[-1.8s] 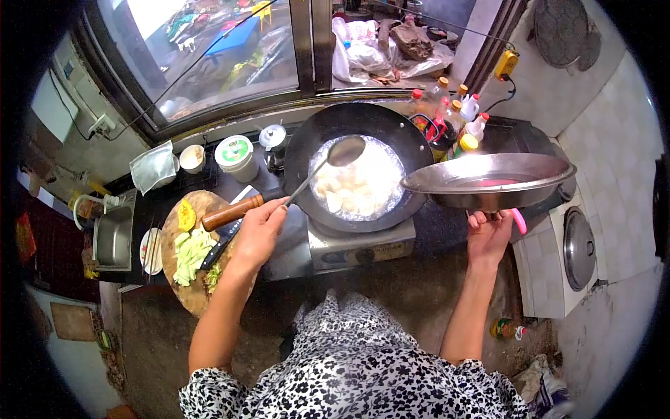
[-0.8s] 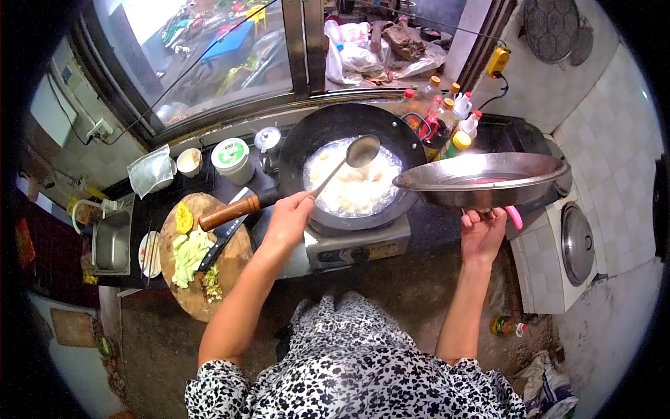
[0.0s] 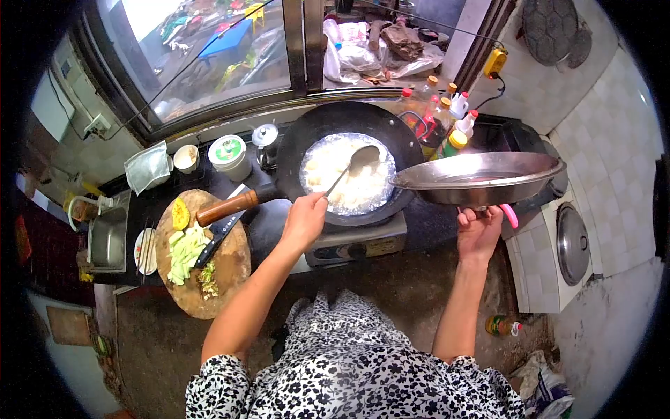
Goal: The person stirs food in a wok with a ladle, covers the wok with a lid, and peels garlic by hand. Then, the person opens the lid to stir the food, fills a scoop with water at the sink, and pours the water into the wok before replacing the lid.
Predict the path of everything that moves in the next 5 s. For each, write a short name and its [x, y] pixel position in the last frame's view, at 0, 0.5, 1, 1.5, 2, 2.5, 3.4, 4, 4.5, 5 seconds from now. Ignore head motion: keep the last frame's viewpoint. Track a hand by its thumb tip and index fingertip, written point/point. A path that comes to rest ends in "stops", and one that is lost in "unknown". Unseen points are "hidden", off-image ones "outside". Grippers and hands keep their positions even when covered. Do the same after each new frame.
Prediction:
metal ladle: [348, 170] [343, 170] [346, 177] [344, 173] [347, 182] [340, 173] [344, 179] [337, 183] [351, 196] [300, 185]
left hand: [324, 200]/[324, 194] [305, 204]/[314, 202] [320, 206]/[323, 204] [314, 212]/[319, 207] [317, 211]/[322, 208] [305, 216]/[312, 210] [303, 213]/[306, 203] [288, 220]/[294, 201] [306, 229]/[317, 211] [257, 230]/[269, 211]

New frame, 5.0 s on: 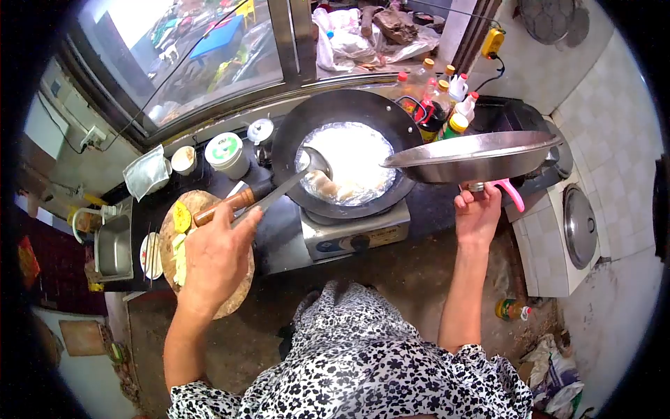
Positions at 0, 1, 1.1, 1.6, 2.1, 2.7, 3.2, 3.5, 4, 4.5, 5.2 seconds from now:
metal ladle: [290, 183] [302, 178] [327, 179] [345, 175] [304, 184] [292, 174] [288, 163] [285, 165] [176, 181] [191, 228] [209, 221]
steel wok lid: [472, 158] [475, 152] [474, 152] [482, 161] [470, 150] [479, 160] [480, 150] [462, 127] [352, 131] [345, 153] [348, 152]
left hand: [249, 233]/[260, 213] [271, 237]/[272, 219] [287, 234]/[293, 214] [290, 207]/[313, 190] [254, 238]/[269, 219] [258, 227]/[265, 206] [262, 228]/[261, 211] [255, 231]/[255, 212] [175, 269]/[193, 268] [203, 272]/[214, 270] [222, 255]/[232, 256]
right hand: [490, 182]/[482, 181] [492, 177]/[485, 174] [492, 176]/[483, 172] [499, 187]/[491, 184] [489, 176]/[480, 169] [497, 186]/[488, 183] [499, 176]/[489, 173] [485, 152]/[476, 152] [379, 118]/[387, 107] [340, 130]/[349, 115] [367, 207]/[375, 214]

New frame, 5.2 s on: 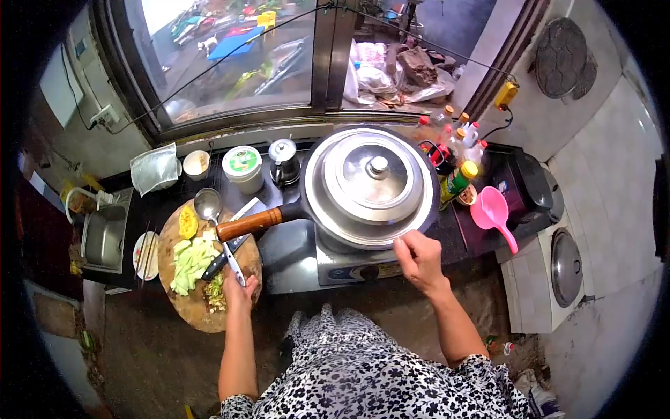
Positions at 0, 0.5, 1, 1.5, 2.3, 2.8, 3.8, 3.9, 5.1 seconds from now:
pink plastic water scoop: [491, 212] [491, 212] [491, 212] [488, 211] [537, 183] [150, 340] [185, 345] [201, 335] outside
left hand: [229, 268]/[239, 270] [238, 272]/[242, 272] [241, 270]/[247, 271] [277, 300]/[278, 307] [279, 355]/[280, 370] [202, 413]/[223, 407] [264, 382]/[255, 367] [277, 380]/[268, 366] outside
right hand: [397, 241]/[403, 248] [355, 285]/[369, 289] [421, 259]/[424, 264] [502, 247]/[511, 245] [512, 246]/[512, 251] [220, 401]/[219, 394] [302, 373]/[303, 368] [303, 367]/[305, 365] outside

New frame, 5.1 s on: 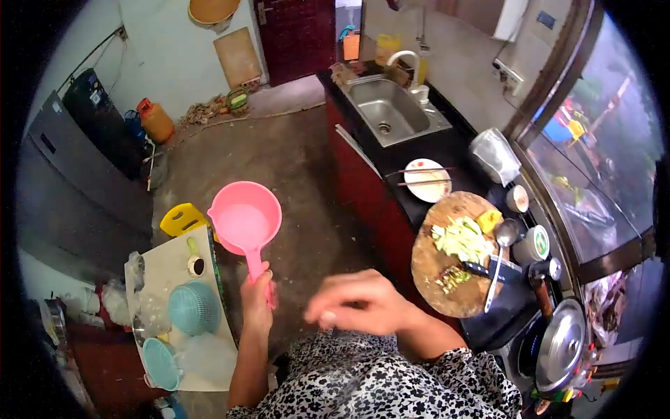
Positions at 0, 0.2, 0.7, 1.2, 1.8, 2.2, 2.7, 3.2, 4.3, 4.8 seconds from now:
pink plastic water scoop: [246, 220] [263, 185] [349, 100] [373, 80] [373, 66] [377, 73] [375, 73] [388, 77] [504, 219] [564, 234]
left hand: [266, 271]/[266, 264] [276, 235]/[278, 227] [342, 135]/[344, 134] [366, 97]/[369, 99] [360, 77]/[363, 80] [364, 81]/[368, 85] [362, 80]/[365, 84] [357, 83]/[364, 90] [429, 213]/[450, 221] [518, 243]/[525, 243]
right hand: [321, 317]/[312, 315] [399, 274]/[373, 282] [468, 100]/[459, 80] [412, 89]/[407, 90] [421, 93]/[415, 94] [411, 95]/[420, 91] [406, 100]/[419, 88] [408, 117]/[411, 117] [401, 347]/[404, 344] [517, 364]/[521, 362]

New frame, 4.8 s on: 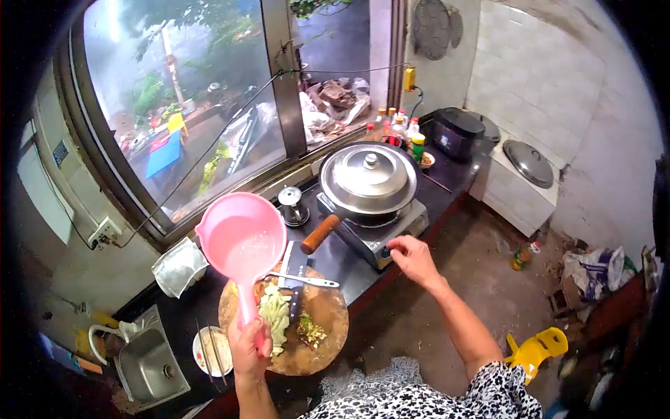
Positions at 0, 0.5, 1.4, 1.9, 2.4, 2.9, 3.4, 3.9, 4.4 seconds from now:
steel wok lid: [368, 177] [368, 177] [371, 179] [379, 130] [416, 125] [440, 126] [443, 126] [443, 127] [498, 117]
pink plastic water scoop: [242, 241] [310, 185] [412, 131] [414, 134] [400, 139] [394, 124] [391, 139] [400, 116] [461, 123]
left hand: [257, 318]/[257, 297] [323, 289]/[310, 277] [405, 238]/[386, 237] [409, 219]/[393, 218] [398, 200]/[379, 197] [384, 186]/[376, 185] [387, 199]/[373, 197] [392, 175]/[387, 176] [457, 175]/[452, 175]
right hand: [393, 251]/[391, 245] [378, 165]/[378, 156] [367, 163]/[369, 156] [394, 114]/[388, 119] [433, 121]/[423, 120] [447, 133]/[441, 123] [460, 129]/[451, 123] [463, 124]/[451, 123] [504, 118]/[497, 114]

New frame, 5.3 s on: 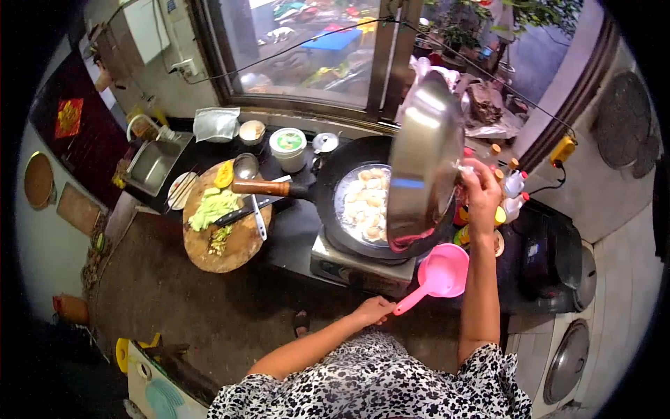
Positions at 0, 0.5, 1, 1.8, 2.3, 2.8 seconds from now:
steel wok lid: [427, 162] [380, 194] stops
left hand: [396, 306]/[390, 309] [300, 303]/[304, 306] [288, 292]/[295, 298] [346, 312]/[328, 300] [377, 323]/[356, 320] [329, 350]/[323, 354]
right hand: [467, 171]/[464, 163] [388, 174]/[392, 161] [387, 175]/[393, 162] [310, 302]/[288, 288] [337, 328]/[315, 315] [302, 351]/[282, 342]

